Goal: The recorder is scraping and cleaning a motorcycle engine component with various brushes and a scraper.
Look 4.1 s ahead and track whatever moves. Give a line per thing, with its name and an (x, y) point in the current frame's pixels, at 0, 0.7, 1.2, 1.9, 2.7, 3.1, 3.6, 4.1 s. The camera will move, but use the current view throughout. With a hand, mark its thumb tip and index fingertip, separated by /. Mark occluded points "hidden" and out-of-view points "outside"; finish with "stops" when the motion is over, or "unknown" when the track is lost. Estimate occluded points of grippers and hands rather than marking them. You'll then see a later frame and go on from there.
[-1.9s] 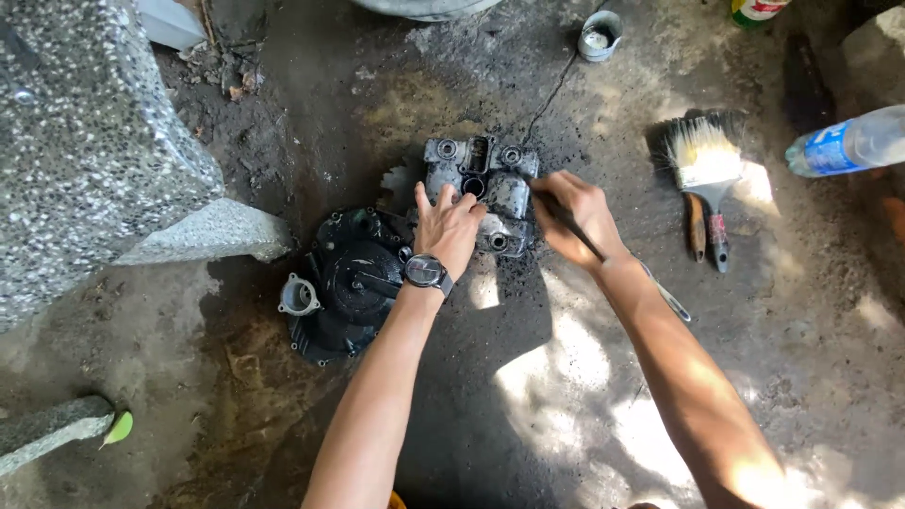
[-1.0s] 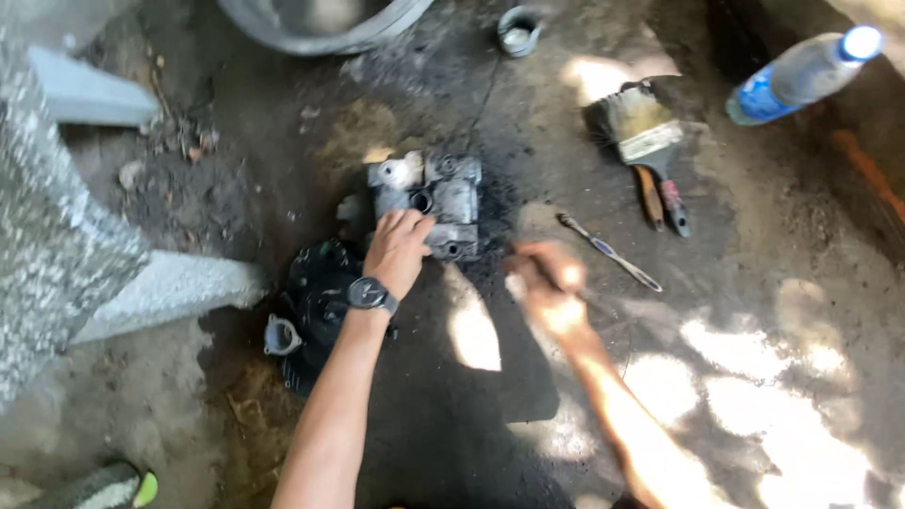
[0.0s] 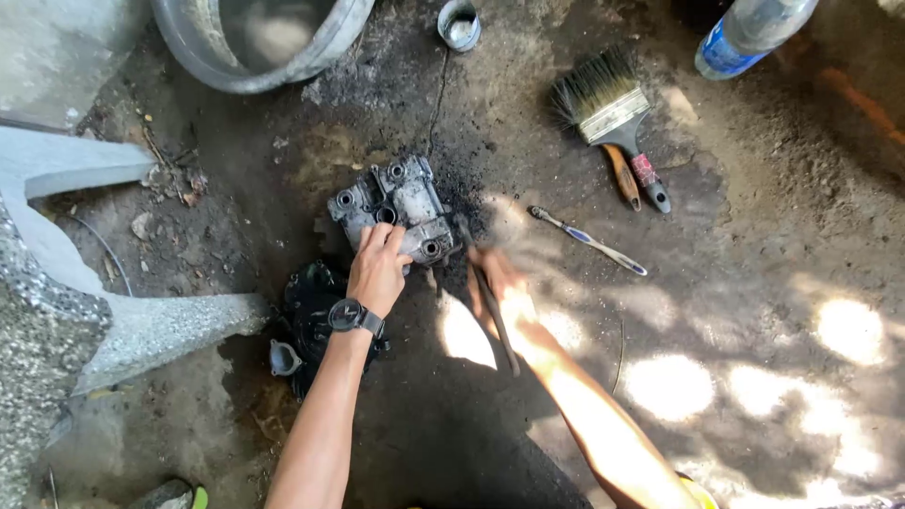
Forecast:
long dark-handled wire brush: (488, 294) (488, 321) (482, 295) (479, 297) (502, 279) (510, 268) (520, 277) (515, 266)
left hand: (406, 256)/(403, 230) (406, 253)/(402, 226) (405, 253)/(401, 227) (399, 255)/(403, 227) (392, 257)/(401, 229) (388, 263)/(399, 235) (394, 261)/(406, 234) (387, 257)/(400, 237)
right hand: (469, 259)/(467, 251) (481, 272)/(479, 265) (475, 273)/(475, 265) (463, 270)/(463, 261) (486, 265)/(487, 256) (483, 260)/(478, 251) (492, 251)/(479, 241) (488, 261)/(486, 248)

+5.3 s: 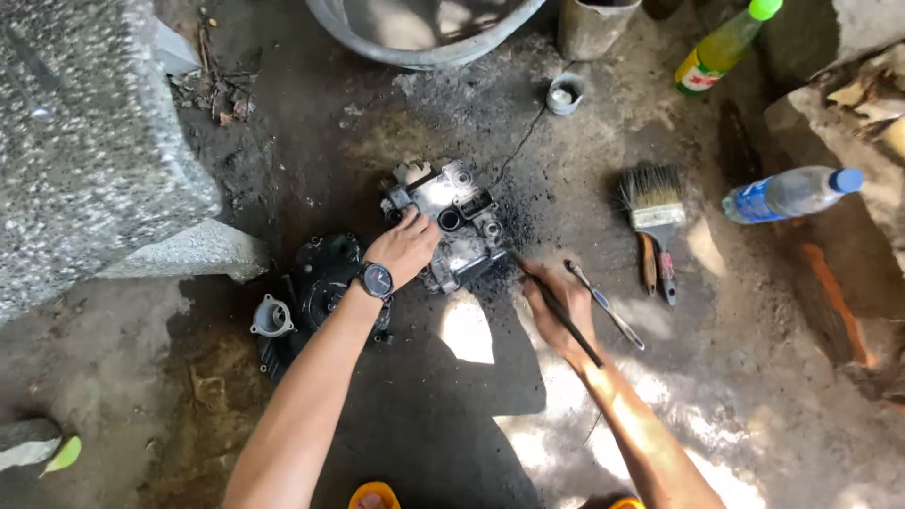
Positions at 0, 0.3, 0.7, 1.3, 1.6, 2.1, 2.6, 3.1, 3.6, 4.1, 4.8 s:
long dark-handled wire brush: (557, 311) (559, 301) (554, 288) (559, 304) (516, 305) (503, 307) (509, 297) (536, 283) (539, 291) (518, 313) (533, 311)
left hand: (419, 247)/(425, 235) (420, 250)/(427, 235) (416, 247)/(432, 234) (435, 241)/(425, 198) (441, 258)/(410, 209) (442, 254)/(413, 201) (439, 256)/(413, 198) (424, 254)/(407, 198) stops
right hand: (523, 278)/(522, 261) (535, 274)/(532, 256) (537, 273)/(533, 258) (531, 277)/(528, 259) (496, 278)/(494, 269) (486, 288)/(484, 267) (491, 281)/(488, 261) (525, 265)/(515, 256) (522, 266)/(508, 262) (510, 286)/(505, 275) (527, 304)/(526, 286)

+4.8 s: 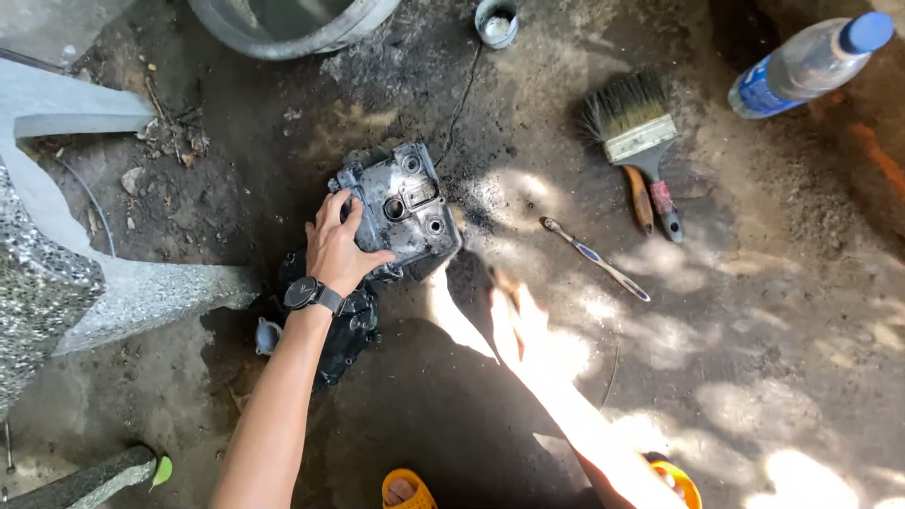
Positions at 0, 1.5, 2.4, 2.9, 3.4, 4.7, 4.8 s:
gray metal engine valve cover: (394, 211) (399, 221) (408, 245) (412, 239) stops
long dark-handled wire brush: (506, 300) hidden (554, 301) (525, 275) (527, 260) (536, 273) (502, 249)
left hand: (389, 256)/(356, 202) (377, 257)/(354, 204) (389, 232)/(381, 204) (399, 226)/(391, 210) stops
right hand: (497, 294)/(497, 272) (523, 276)/(514, 279) (528, 284)/(519, 271) (501, 259)/(490, 251) (486, 235)/(477, 227) (497, 250)/(492, 232) (467, 232)/(459, 211)

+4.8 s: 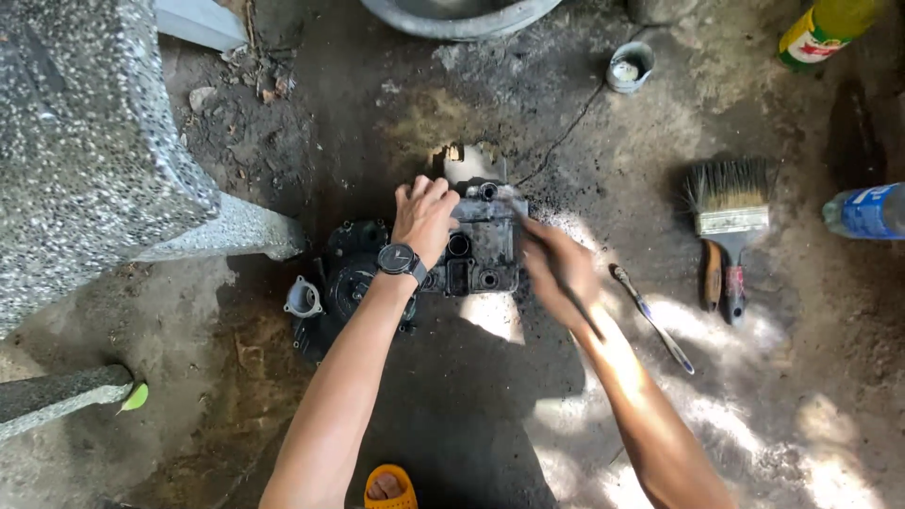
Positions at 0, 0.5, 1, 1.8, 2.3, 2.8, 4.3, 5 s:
gray metal engine valve cover: (465, 240) (461, 242) (466, 245) (473, 241) (472, 236) (470, 237) (450, 220) (439, 222)
long dark-handled wire brush: (559, 276) (520, 261) (556, 234) (524, 338) (554, 353) (574, 375) (540, 287) (533, 289)
left hand: (452, 221)/(452, 206) (450, 216)/(453, 205) (458, 220)/(458, 205) (463, 219)/(461, 205) (461, 216)/(460, 202) (455, 217)/(459, 195) (438, 211)/(463, 198) (435, 212)/(456, 196)
right hand: (530, 249)/(528, 227) (508, 223)/(495, 225) (513, 224)/(508, 208) (509, 308)/(497, 288) (536, 326)/(537, 314) (565, 341)/(553, 337) (520, 259)/(512, 249) (519, 268)/(513, 255)

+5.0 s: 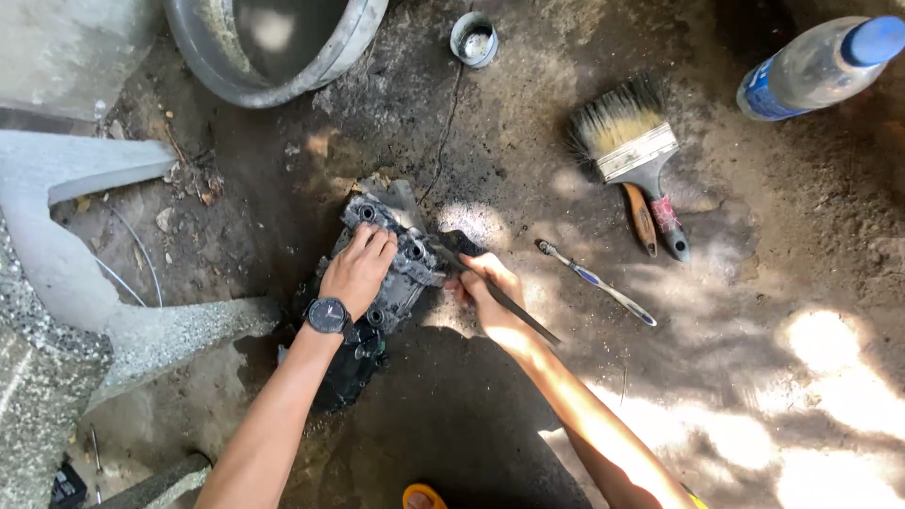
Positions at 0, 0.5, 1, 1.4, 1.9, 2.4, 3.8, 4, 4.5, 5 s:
long dark-handled wire brush: (495, 291) (497, 294) (502, 295) (487, 277) (502, 308) (495, 311) (481, 349) (476, 344) (467, 349) (489, 339)
left hand: (378, 256)/(391, 233) (381, 256)/(392, 235) (380, 255)/(393, 233) (384, 256)/(393, 234) (378, 258)/(390, 234) (380, 261)/(389, 243) (383, 259)/(389, 248) (387, 259)/(390, 247) (392, 270)/(404, 252) (392, 256)/(399, 240)
right hand: (473, 277)/(464, 266) (473, 280)/(466, 267) (473, 275)/(464, 265) (461, 264)/(456, 256) (474, 287)/(468, 277) (468, 293)/(462, 279) (464, 311)/(462, 304) (461, 312)/(461, 303) (446, 322)/(444, 302) (462, 317)/(459, 302)

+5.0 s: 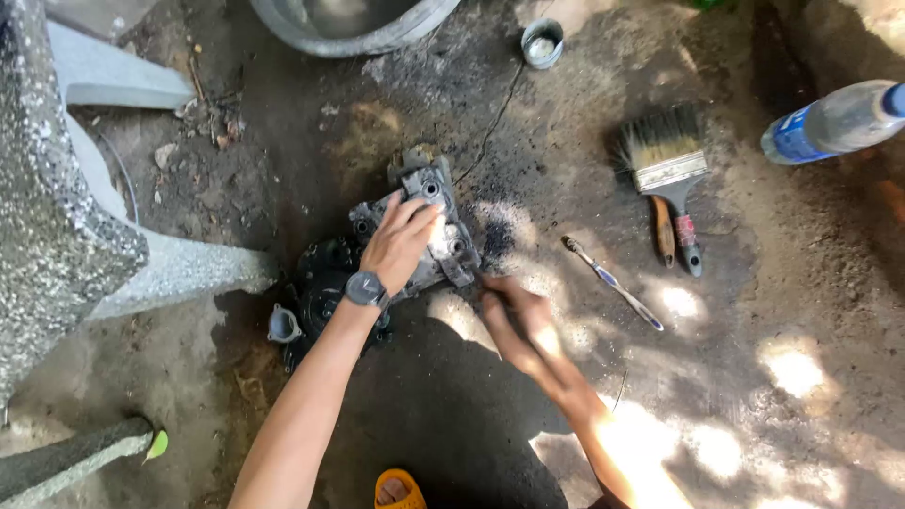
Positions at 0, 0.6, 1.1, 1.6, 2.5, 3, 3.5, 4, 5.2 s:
gray metal engine valve cover: (416, 233) (422, 237) (420, 243) (423, 233) (422, 222) (424, 220) (356, 129) (408, 177) (404, 195)
long dark-handled wire brush: (512, 320) (515, 246) (508, 226) (572, 280) (498, 234) (564, 304) (605, 410) (628, 421) (585, 372)
left hand: (423, 228)/(432, 214) (435, 235)/(421, 235) (432, 242)/(424, 234) (452, 236)/(429, 230) (457, 237)/(444, 230) (459, 228)/(439, 221) (330, 160)/(343, 157) (389, 220)/(387, 217) (384, 214)/(389, 208)
right hand: (489, 295)/(487, 281) (493, 234)/(486, 232) (479, 211)/(474, 203) (543, 253)/(535, 241) (474, 219)/(475, 201) (537, 282)/(539, 273) (572, 377)/(569, 357) (601, 390)/(600, 371) (618, 407)/(604, 360)

